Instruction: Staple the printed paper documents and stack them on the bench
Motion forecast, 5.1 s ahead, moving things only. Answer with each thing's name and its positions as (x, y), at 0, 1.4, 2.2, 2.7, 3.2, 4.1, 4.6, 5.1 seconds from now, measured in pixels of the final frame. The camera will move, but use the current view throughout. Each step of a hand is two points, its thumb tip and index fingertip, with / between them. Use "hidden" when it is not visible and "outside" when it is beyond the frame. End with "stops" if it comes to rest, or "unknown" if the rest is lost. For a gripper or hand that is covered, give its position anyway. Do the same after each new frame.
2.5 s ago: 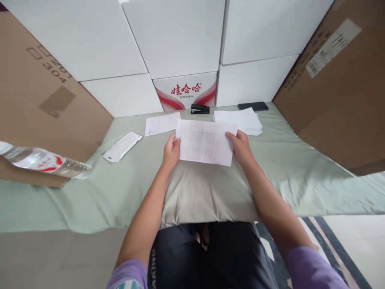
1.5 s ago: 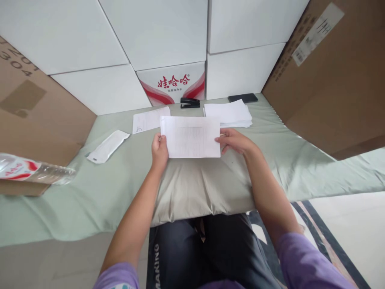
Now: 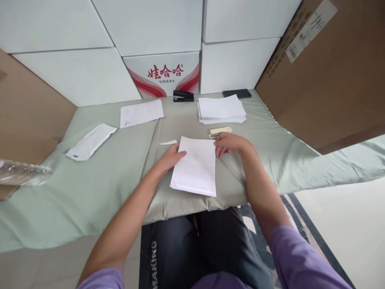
faintly printed white paper set: (195, 166) (204, 161) (206, 162) (205, 161) (205, 162) (207, 166) stops
cream stapler: (220, 132) (219, 132) (219, 132) (218, 133) (216, 133) (229, 129) (228, 135) (230, 133)
left hand: (188, 152)/(186, 148) (191, 156)/(194, 149) (191, 156)/(194, 150) (191, 155)/(193, 148) (192, 156)/(194, 149) (208, 121)/(208, 123) (223, 120)/(225, 128) (217, 122)/(220, 118)
right hand: (213, 148)/(216, 150) (217, 140)/(219, 142) (222, 137)/(224, 139) (225, 117)/(224, 124) (210, 121)/(209, 124) (207, 124)/(207, 123) (207, 127)/(203, 122) (209, 124)/(207, 124)

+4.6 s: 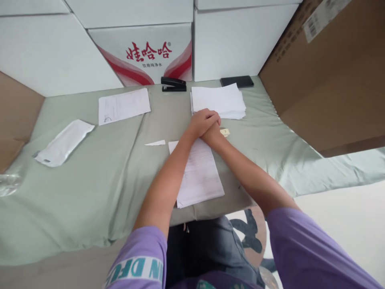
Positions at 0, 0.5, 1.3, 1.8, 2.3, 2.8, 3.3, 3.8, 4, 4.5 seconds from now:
faintly printed white paper set: (199, 173) (199, 173) (200, 176) (195, 187) (163, 133) (198, 90) (217, 97) stops
cream stapler: (224, 132) (226, 132) (218, 134) (224, 134) (220, 136) (215, 139) stops
left hand: (218, 117)/(220, 126) (211, 121)/(215, 115) (199, 147)/(196, 141) (195, 142)/(193, 146) (118, 115)/(128, 130) (153, 120)/(158, 122) (155, 121)/(160, 123) (155, 122)/(160, 123) (152, 121)/(155, 123) (150, 116)/(145, 107)
right hand: (200, 124)/(197, 117) (202, 121)/(200, 120) (205, 111)/(204, 116) (194, 119)/(195, 123) (192, 120)/(186, 131) (231, 90)/(229, 94) (238, 104)/(235, 99) (239, 100)/(245, 93) (235, 84)/(242, 77) (158, 135)/(159, 133)

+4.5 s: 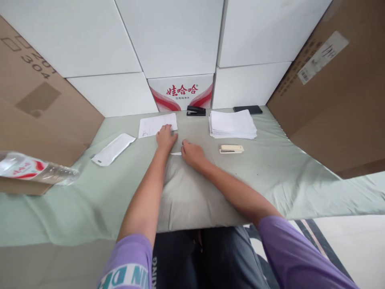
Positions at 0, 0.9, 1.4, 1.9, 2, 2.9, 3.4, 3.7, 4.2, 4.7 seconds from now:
printed paper set with signature: (157, 124) (190, 138) (193, 151) (195, 150) (195, 151) (196, 166) (205, 176) (208, 175) (208, 175) (210, 178)
left hand: (176, 134)/(174, 127) (188, 152)/(185, 143) (177, 151)/(175, 147) (183, 153)/(183, 148) (183, 153)/(183, 148) (176, 151)/(181, 148) (186, 163)/(189, 159) (187, 165)/(190, 159) (185, 167)/(191, 161) (188, 172)/(195, 166)
right hand: (182, 149)/(182, 147) (198, 138)/(197, 138) (210, 150)/(208, 147) (213, 148)/(212, 150) (213, 148)/(211, 149) (213, 147)/(210, 150) (226, 161)/(228, 165) (229, 160)/(230, 164) (237, 132)/(235, 136) (224, 136)/(222, 137)

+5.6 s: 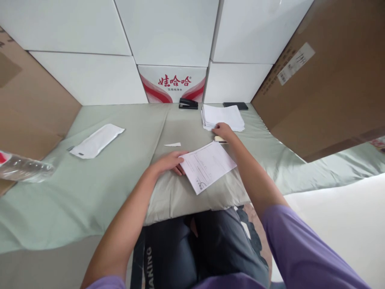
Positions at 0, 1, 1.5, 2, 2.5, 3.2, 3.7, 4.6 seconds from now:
printed paper set with signature: (208, 166) (207, 166) (207, 166) (210, 166) (209, 166) (209, 167) (208, 166) (204, 157)
left hand: (185, 162)/(191, 153) (185, 162)/(193, 154) (202, 145)/(201, 146) (219, 139)/(216, 139) (221, 138)/(217, 138) (217, 138)/(215, 139) (214, 149)/(209, 139) (194, 127)/(192, 134)
right hand: (214, 130)/(215, 132) (214, 129)/(214, 131) (214, 128)/(213, 130) (215, 127)/(213, 131) (217, 132)/(217, 138) (217, 133)/(217, 139) (223, 128)/(222, 137) (221, 127)/(213, 137)

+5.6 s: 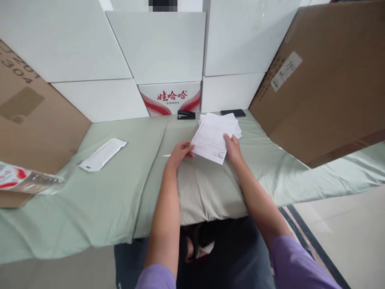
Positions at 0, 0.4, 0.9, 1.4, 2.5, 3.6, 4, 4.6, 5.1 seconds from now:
printed paper set with signature: (212, 139) (226, 119) (220, 123) (218, 125) hidden hidden hidden hidden hidden
thick stack of white papers: (236, 129) (236, 129) (236, 129) (236, 129) (222, 126) (223, 124) (221, 123) (218, 122) (218, 128)
left hand: (195, 146)/(195, 145) (196, 144)/(196, 142) (196, 145)/(196, 143) (190, 140)/(188, 138) (215, 122)/(210, 122) (217, 119)/(211, 120) (211, 125)/(206, 115) (205, 131)/(200, 121) (207, 127)/(199, 120)
right hand: (224, 134)/(221, 134) (231, 126)/(233, 123) (226, 123)/(225, 122) (238, 125)/(239, 126) (235, 132)/(239, 126) (234, 133)/(238, 126) (233, 132)/(238, 125) (229, 123)/(231, 118) (233, 119)/(232, 121)

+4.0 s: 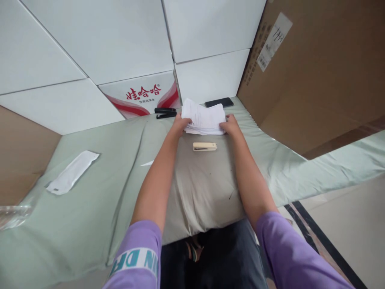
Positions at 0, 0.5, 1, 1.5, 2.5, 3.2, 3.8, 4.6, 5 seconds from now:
thick stack of white papers: (203, 118) (197, 119) (199, 125) (198, 124) (137, 145) (117, 134) (116, 136) (119, 135) (116, 137)
left hand: (193, 122)/(186, 111) (184, 131)/(178, 119) (184, 126)/(176, 119) (185, 131)/(183, 127) (112, 151)/(116, 148) (102, 133)/(99, 135) (139, 140)/(138, 131) (115, 132)/(119, 135) (132, 142)/(130, 133)
right hand: (220, 126)/(225, 116) (210, 118)/(213, 110) (214, 113)/(216, 114) (210, 119)/(212, 118) (151, 140)/(151, 133) (132, 150)/(129, 139) (115, 272)/(119, 264) (118, 274)/(124, 264) (117, 275)/(123, 265)

